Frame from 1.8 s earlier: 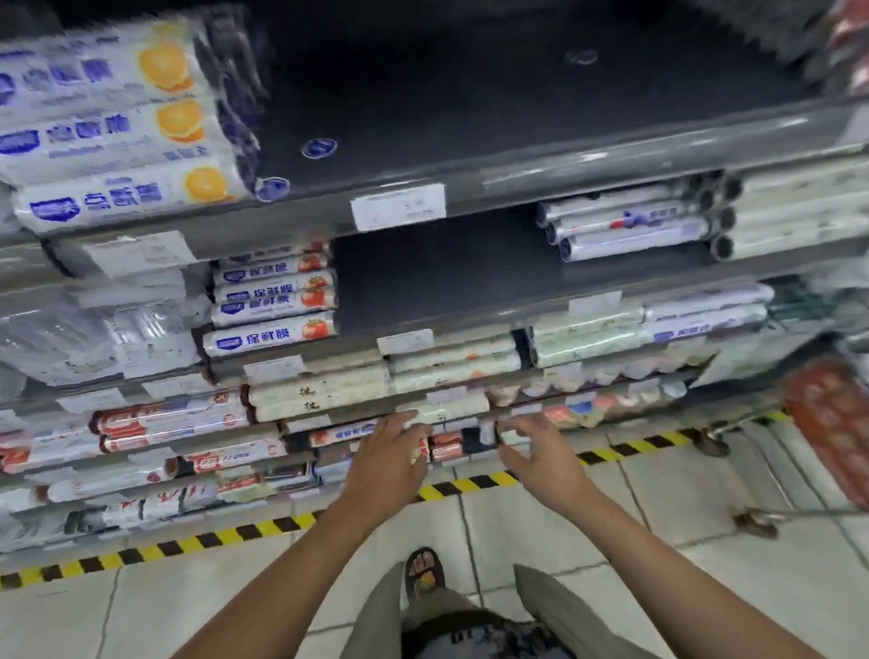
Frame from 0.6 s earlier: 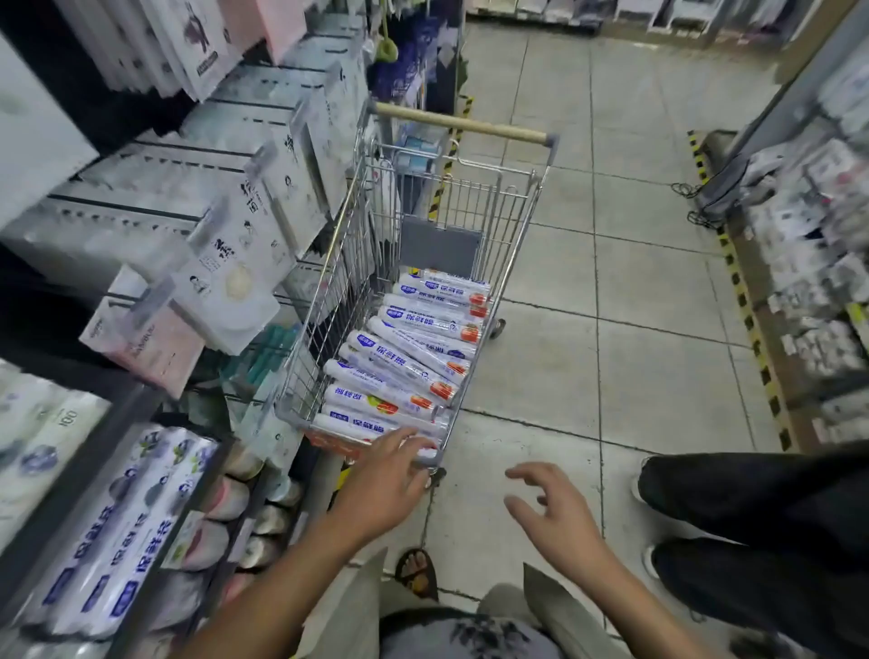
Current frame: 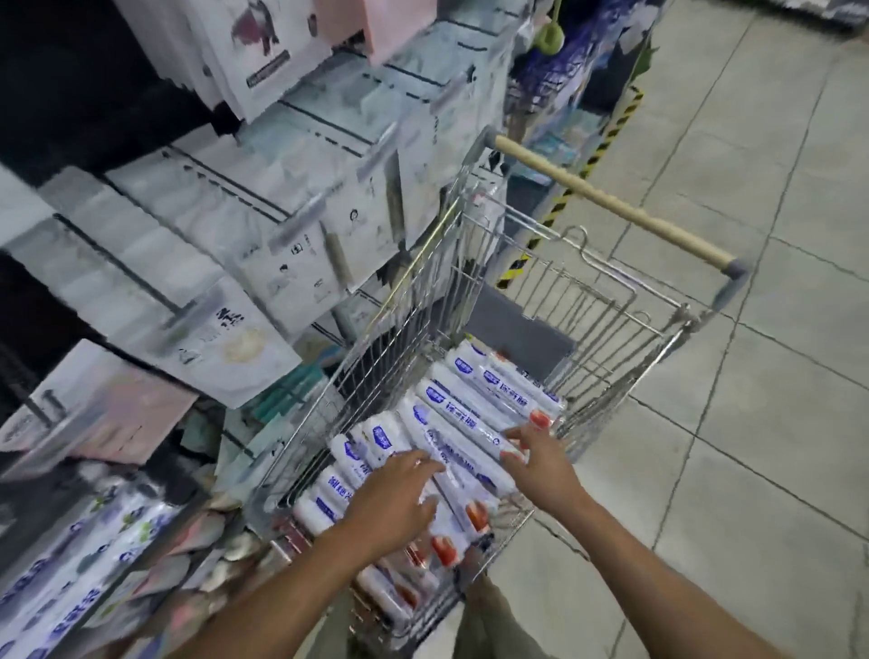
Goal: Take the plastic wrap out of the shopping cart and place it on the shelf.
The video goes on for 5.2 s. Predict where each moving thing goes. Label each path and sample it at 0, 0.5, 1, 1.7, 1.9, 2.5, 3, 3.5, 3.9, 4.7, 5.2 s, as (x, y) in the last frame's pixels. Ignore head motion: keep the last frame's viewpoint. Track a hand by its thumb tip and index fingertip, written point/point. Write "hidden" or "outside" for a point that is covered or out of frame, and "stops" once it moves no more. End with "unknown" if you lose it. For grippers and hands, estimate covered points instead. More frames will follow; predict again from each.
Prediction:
short plastic wrap roll with tomato label: (500, 389) (494, 384) (477, 418) (412, 449) (374, 493) outside outside hidden hidden hidden hidden
short plastic wrap roll with tomato label: hidden hidden (488, 344) (480, 383) (440, 418) outside outside hidden hidden hidden hidden
left hand: (437, 495)/(443, 459) (465, 417)/(462, 406) (485, 379)/(471, 404) (423, 407)/(389, 413) (374, 445)/(340, 447) outside outside unknown
right hand: (505, 457)/(503, 439) (519, 402)/(520, 383) (487, 400)/(493, 401) (489, 404)/(496, 389) (443, 440)/(437, 419) outside outside unknown

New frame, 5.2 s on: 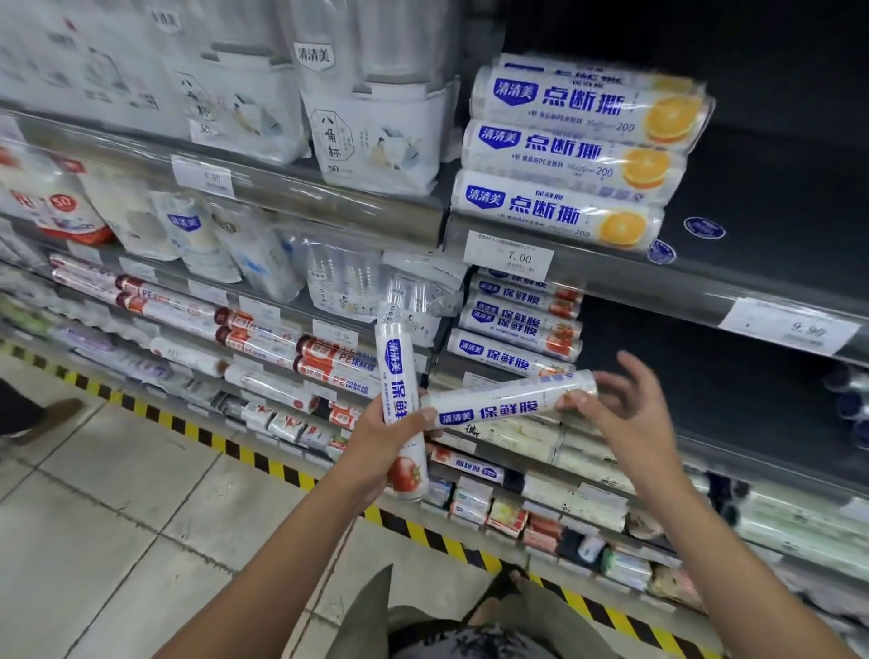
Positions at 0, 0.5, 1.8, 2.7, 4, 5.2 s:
short plastic wrap roll with tomato label: (401, 408) (412, 384) (477, 363) (513, 324) (519, 332) (519, 332)
short plastic wrap roll with tomato label: (509, 399) (521, 366) (504, 351) (510, 359) stops
left hand: (437, 414)/(424, 396) (445, 376)/(431, 370) (461, 341)/(471, 356) (489, 388)/(491, 347) (475, 417)/(490, 380) outside
right hand: (573, 398)/(608, 355) (555, 391)/(551, 350) (519, 350)/(492, 324) (532, 351)/(542, 319) (551, 381)/(570, 338) outside

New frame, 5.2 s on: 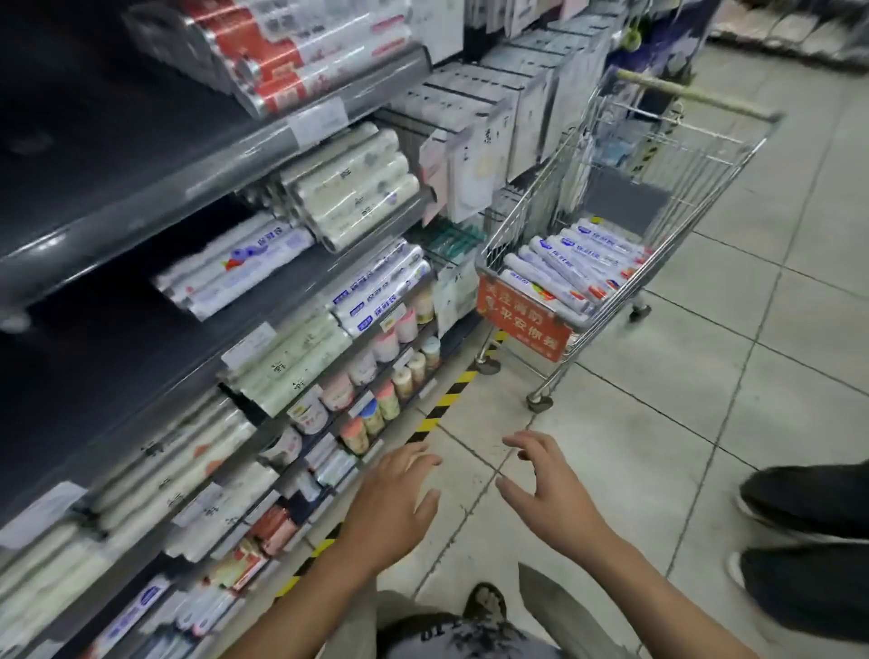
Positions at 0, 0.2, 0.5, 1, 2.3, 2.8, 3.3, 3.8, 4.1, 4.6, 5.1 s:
long plastic wrap roll with tomato label: hidden hidden hidden (593, 211) (579, 196) (558, 214) (538, 215) (448, 329) (347, 445) (135, 542) outside
long plastic wrap roll with tomato label: hidden hidden hidden hidden (582, 209) (570, 263) (560, 226) (465, 264) (364, 331) (137, 409) (78, 405)
left hand: (436, 487)/(440, 456) (498, 428)/(500, 402) (549, 340)/(553, 319) (582, 256)/(581, 253) (577, 202)/(563, 219) (551, 224)/(544, 229) (539, 210)/(514, 231) (451, 310)/(418, 324) (349, 415)/(322, 433) (131, 509)/(116, 514) outside
right hand: (499, 477)/(502, 441) (554, 427)/(557, 397) (602, 348)/(607, 326) (623, 242)/(625, 233) (590, 223)/(579, 224) (574, 274)/(580, 271) (567, 239)/(577, 235) (485, 287)/(470, 272) (394, 354)/(375, 330) (198, 406)/(172, 391) (117, 398)/(99, 386)

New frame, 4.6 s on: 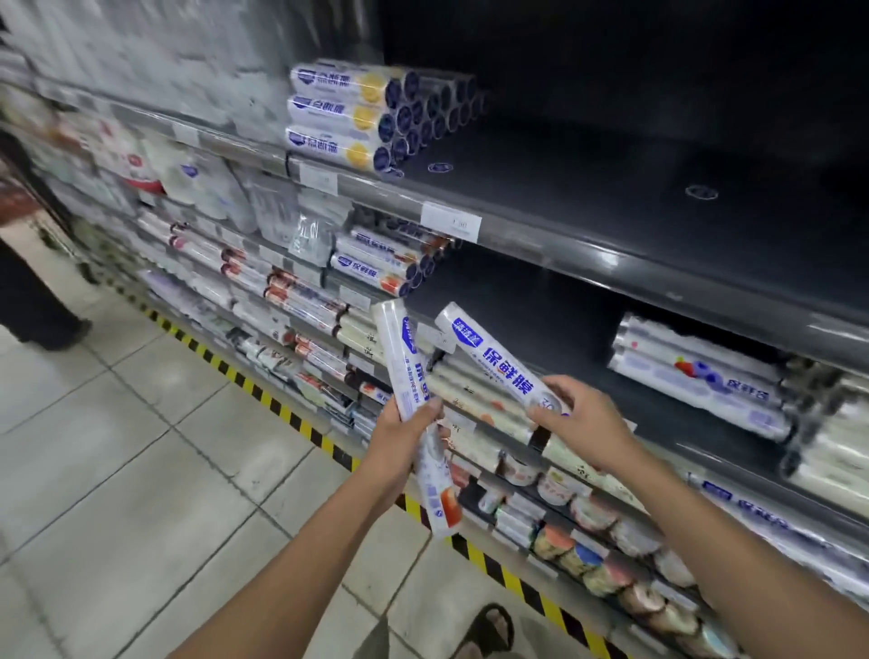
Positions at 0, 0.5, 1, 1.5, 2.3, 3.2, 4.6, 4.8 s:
long plastic wrap roll with tomato label: (417, 419) (408, 331) (374, 317) (417, 306) (446, 297) (468, 270) (530, 263) (528, 262)
long plastic wrap roll with tomato label: (509, 370) (504, 325) (501, 331) (514, 300) (534, 271) (503, 258) hidden hidden
left hand: (439, 403)/(435, 393) (421, 320)/(418, 323) (390, 310)/(396, 314) (424, 298)/(435, 306) (453, 295)/(458, 293) (473, 288)/(480, 286) (461, 319)/(466, 313) (460, 319)/(466, 314)
right hand: (526, 411)/(532, 387) (515, 345)/(521, 330) (507, 342)/(516, 327) (512, 319)/(528, 298) (546, 274)/(549, 270) (497, 305)/(505, 282) (540, 280)/(554, 254) (541, 280)/(554, 256)

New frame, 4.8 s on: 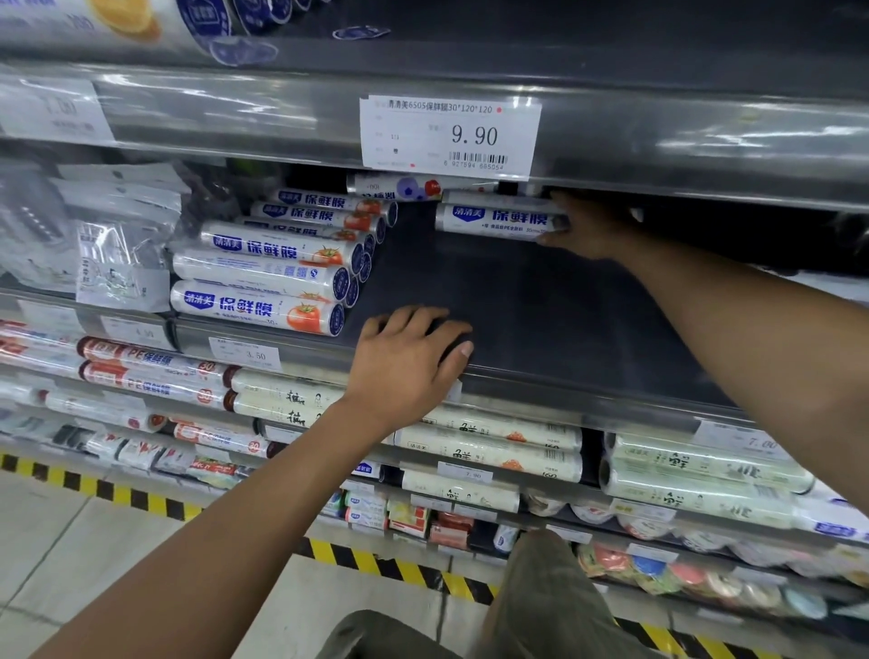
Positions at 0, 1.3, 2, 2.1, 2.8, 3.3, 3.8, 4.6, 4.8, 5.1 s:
long plastic wrap roll with tomato label: (523, 219) (540, 228) stops
left hand: (459, 343)/(457, 328) outside unknown
right hand: (541, 243)/(547, 202) outside unknown

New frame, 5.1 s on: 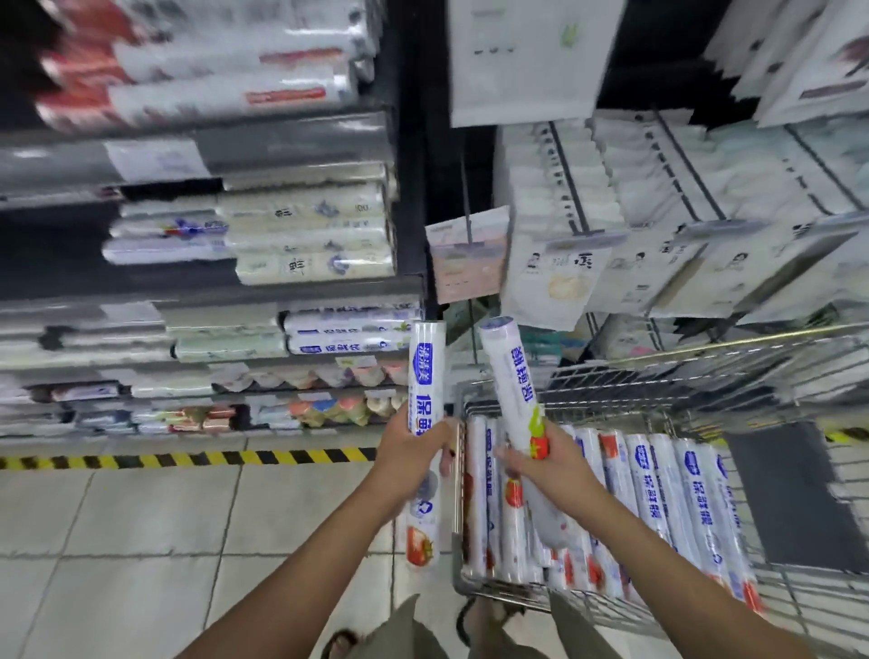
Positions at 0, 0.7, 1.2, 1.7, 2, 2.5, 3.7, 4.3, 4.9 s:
long plastic wrap roll with tomato label: (425, 442) outside outside outside outside outside outside outside (36, 220)
long plastic wrap roll with green-red sticker: (524, 428) outside outside outside outside outside (21, 209) outside outside
left hand: (450, 424)/(441, 424) outside outside outside outside outside outside outside outside
right hand: (497, 457)/(504, 437) outside outside outside outside outside (35, 223)/(29, 196) outside (24, 234)/(19, 210)

